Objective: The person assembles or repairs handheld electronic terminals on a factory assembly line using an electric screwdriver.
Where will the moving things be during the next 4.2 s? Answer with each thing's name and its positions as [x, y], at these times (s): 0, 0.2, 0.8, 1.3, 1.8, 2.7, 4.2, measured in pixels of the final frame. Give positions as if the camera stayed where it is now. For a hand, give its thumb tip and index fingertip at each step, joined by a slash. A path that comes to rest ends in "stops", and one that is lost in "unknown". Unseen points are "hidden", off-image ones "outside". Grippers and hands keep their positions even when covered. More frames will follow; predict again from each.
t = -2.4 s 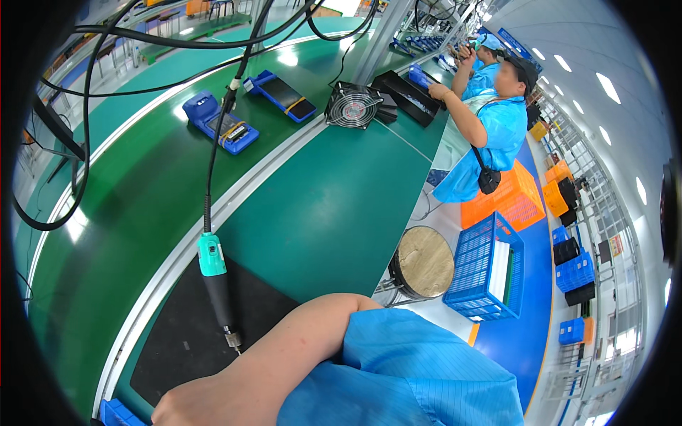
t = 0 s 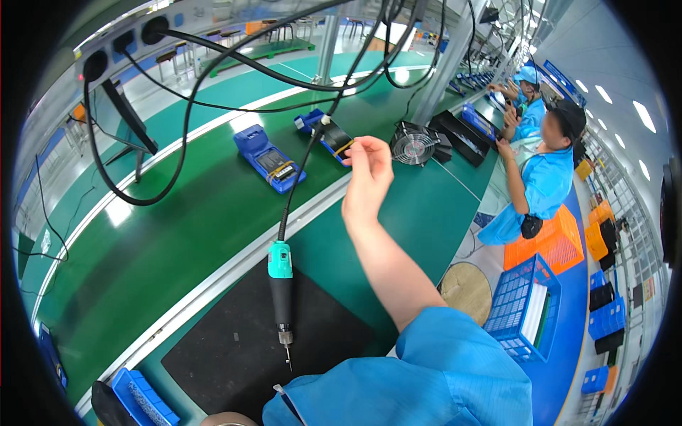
blue handheld terminal: [329, 135] [330, 136] [319, 138] [388, 223] [243, 354] [230, 365] [227, 348]
teal and black electric screwdriver: [281, 293] [281, 293] [281, 293] [281, 293] [281, 293] [281, 296] [214, 351]
right hand: [356, 148]/[358, 144] [339, 154]/[361, 140] [324, 166]/[349, 141] [407, 254]/[385, 245] [287, 350]/[256, 376] [289, 277]/[287, 255] [236, 357]/[227, 325]

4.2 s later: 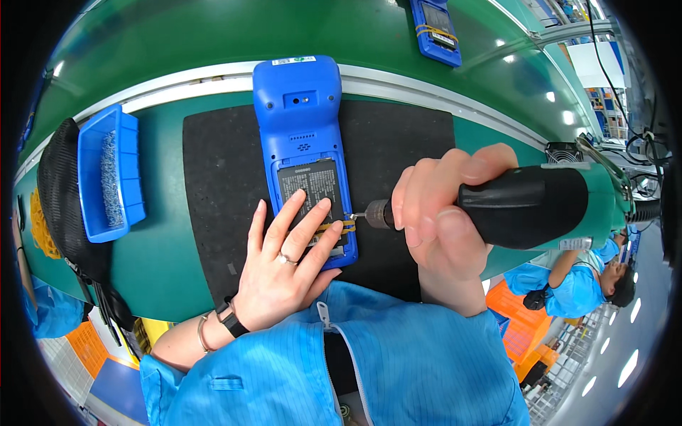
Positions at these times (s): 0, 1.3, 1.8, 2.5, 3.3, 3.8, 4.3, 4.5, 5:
blue handheld terminal: [304, 160] [308, 160] [308, 160] [309, 159] [310, 161] [316, 158] [326, 155] [323, 155] [316, 161]
teal and black electric screwdriver: [511, 207] [509, 256] [504, 300] [485, 331] [515, 332] [385, 281] [363, 288] [354, 322] [375, 326]
right hand: [434, 216]/[463, 157] [422, 263]/[474, 219] [426, 310]/[471, 283] [381, 320]/[421, 319] [450, 378]/[566, 314] [312, 354]/[346, 242] [280, 290]/[307, 242] [281, 321]/[307, 295] [289, 267]/[327, 244]

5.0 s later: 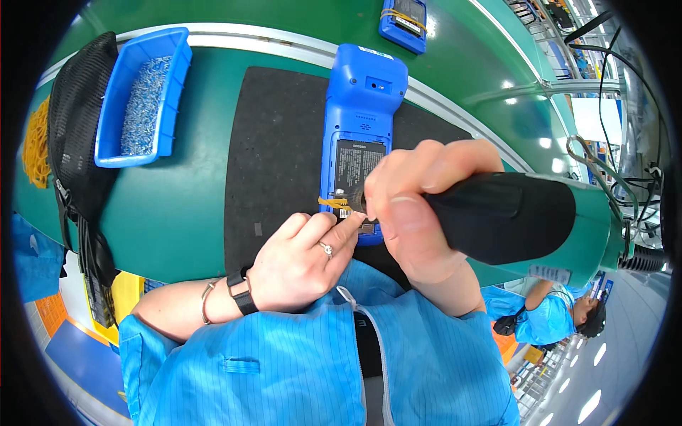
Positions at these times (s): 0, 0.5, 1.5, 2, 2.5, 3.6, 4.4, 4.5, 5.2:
blue handheld terminal: [361, 142] [362, 143] [362, 146] [358, 139] [371, 153] [371, 143] [373, 143] [375, 145] [395, 129]
teal and black electric screwdriver: [496, 216] [506, 290] [452, 308] [519, 296] [517, 203] [505, 196] stops
left hand: [336, 254]/[347, 237] [302, 187]/[318, 170] [323, 211]/[332, 185] [317, 203]/[334, 178] [347, 197]/[353, 172] [333, 170]/[341, 145] [333, 174]/[345, 154] [333, 174]/[346, 155] [334, 176]/[342, 160]
right hand: [376, 204]/[423, 183] [441, 310]/[479, 268] [352, 299]/[381, 291] [448, 310]/[486, 260] [500, 203]/[499, 200] [348, 225]/[382, 170] [376, 217]/[408, 167] [379, 217]/[411, 167] [412, 204]/[431, 150]

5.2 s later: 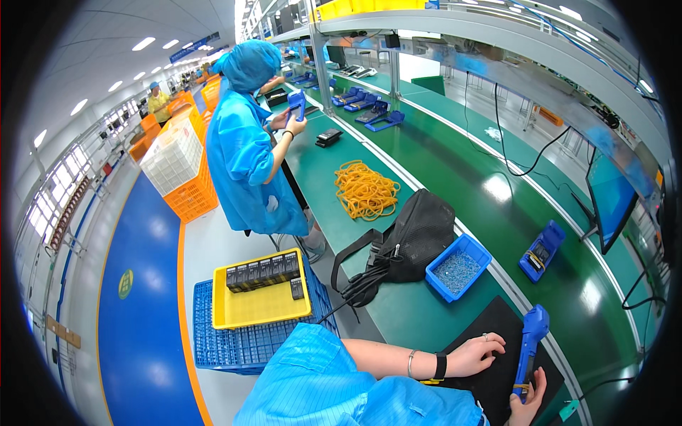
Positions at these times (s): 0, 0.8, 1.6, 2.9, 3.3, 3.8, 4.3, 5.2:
blue handheld terminal: [529, 354] [584, 317] [585, 296] [583, 276] stops
left hand: [490, 359]/[499, 353] [484, 355]/[495, 352] [487, 381]/[499, 374] outside outside outside [482, 421]/outside [485, 404]/[476, 410]
right hand: [512, 396]/[539, 370] [569, 336]/[583, 330] [561, 332]/[576, 307] [607, 380]/[620, 353] [610, 377]/[606, 366] [569, 411]/[574, 393] [558, 403]/[577, 385] unknown

